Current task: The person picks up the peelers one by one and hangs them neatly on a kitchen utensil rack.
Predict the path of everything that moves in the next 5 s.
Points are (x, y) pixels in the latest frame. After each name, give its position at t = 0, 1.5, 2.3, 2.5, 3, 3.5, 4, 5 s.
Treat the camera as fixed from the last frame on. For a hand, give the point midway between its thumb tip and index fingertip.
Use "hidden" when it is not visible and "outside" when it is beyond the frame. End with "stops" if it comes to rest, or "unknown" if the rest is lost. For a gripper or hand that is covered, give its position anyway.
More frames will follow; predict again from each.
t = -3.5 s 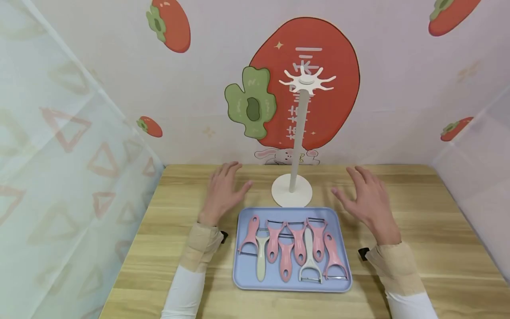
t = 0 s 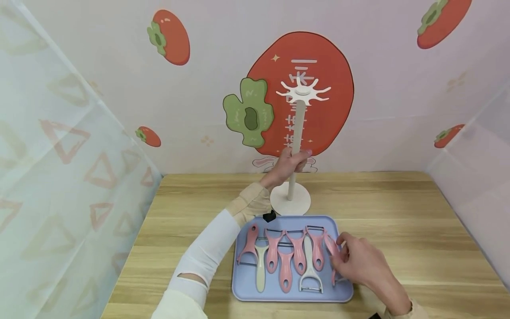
pink peeler: (334, 254) (346, 177) (341, 141) (339, 136) (337, 119) (327, 118) (321, 117) (316, 119)
right hand: (333, 254) (345, 179) (340, 143) (339, 137) (337, 120) (326, 117) (319, 118) (319, 122)

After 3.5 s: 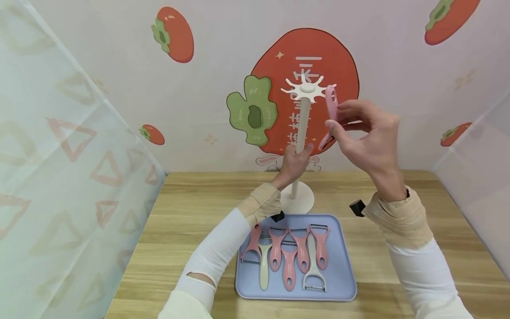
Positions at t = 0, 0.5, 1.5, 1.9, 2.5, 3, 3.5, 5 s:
pink peeler: (332, 115) (326, 115) (321, 117) stops
right hand: (331, 115) (324, 116) (324, 119) (326, 129) (324, 171) (316, 221) (318, 249) (317, 247)

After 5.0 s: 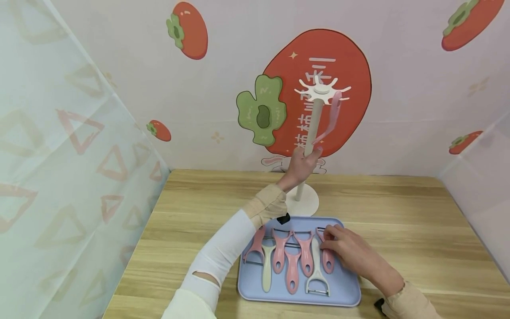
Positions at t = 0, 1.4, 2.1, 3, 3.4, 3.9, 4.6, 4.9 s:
pink peeler: (327, 251) (331, 227) (350, 187) (356, 156) (359, 138) (358, 118) (350, 108) (346, 107)
right hand: (322, 250) (331, 230) (347, 191) (354, 158) (356, 140) (354, 116) (345, 108) (343, 106)

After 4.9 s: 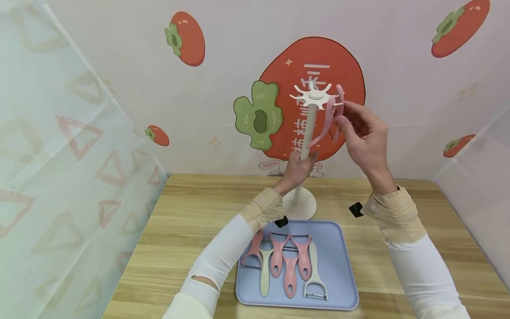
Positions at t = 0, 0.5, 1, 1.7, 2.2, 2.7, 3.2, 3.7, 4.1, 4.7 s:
right hand: (337, 110) (336, 112) (334, 114) (331, 119) (333, 122) (337, 136) (326, 175) (314, 227) (310, 262) (312, 275)

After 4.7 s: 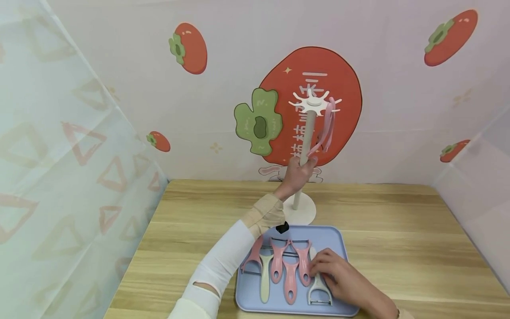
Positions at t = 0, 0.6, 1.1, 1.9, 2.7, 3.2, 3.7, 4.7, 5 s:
white peeler: (317, 277) (320, 275) (325, 275) (336, 236) (349, 196) (353, 184) (361, 161) (353, 129) (349, 122)
right hand: (312, 279) (313, 279) (321, 275) (334, 240) (349, 201) (353, 188) (361, 162) (352, 130) (349, 123)

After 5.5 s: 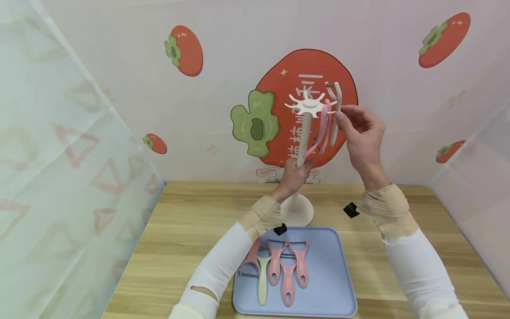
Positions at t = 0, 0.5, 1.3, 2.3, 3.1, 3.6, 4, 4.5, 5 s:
white peeler: (337, 112) (332, 114) (330, 123) (327, 123) (317, 125) stops
right hand: (337, 111) (331, 111) (327, 116) (325, 125) (326, 157) (322, 197) (318, 216) (310, 231) (295, 255)

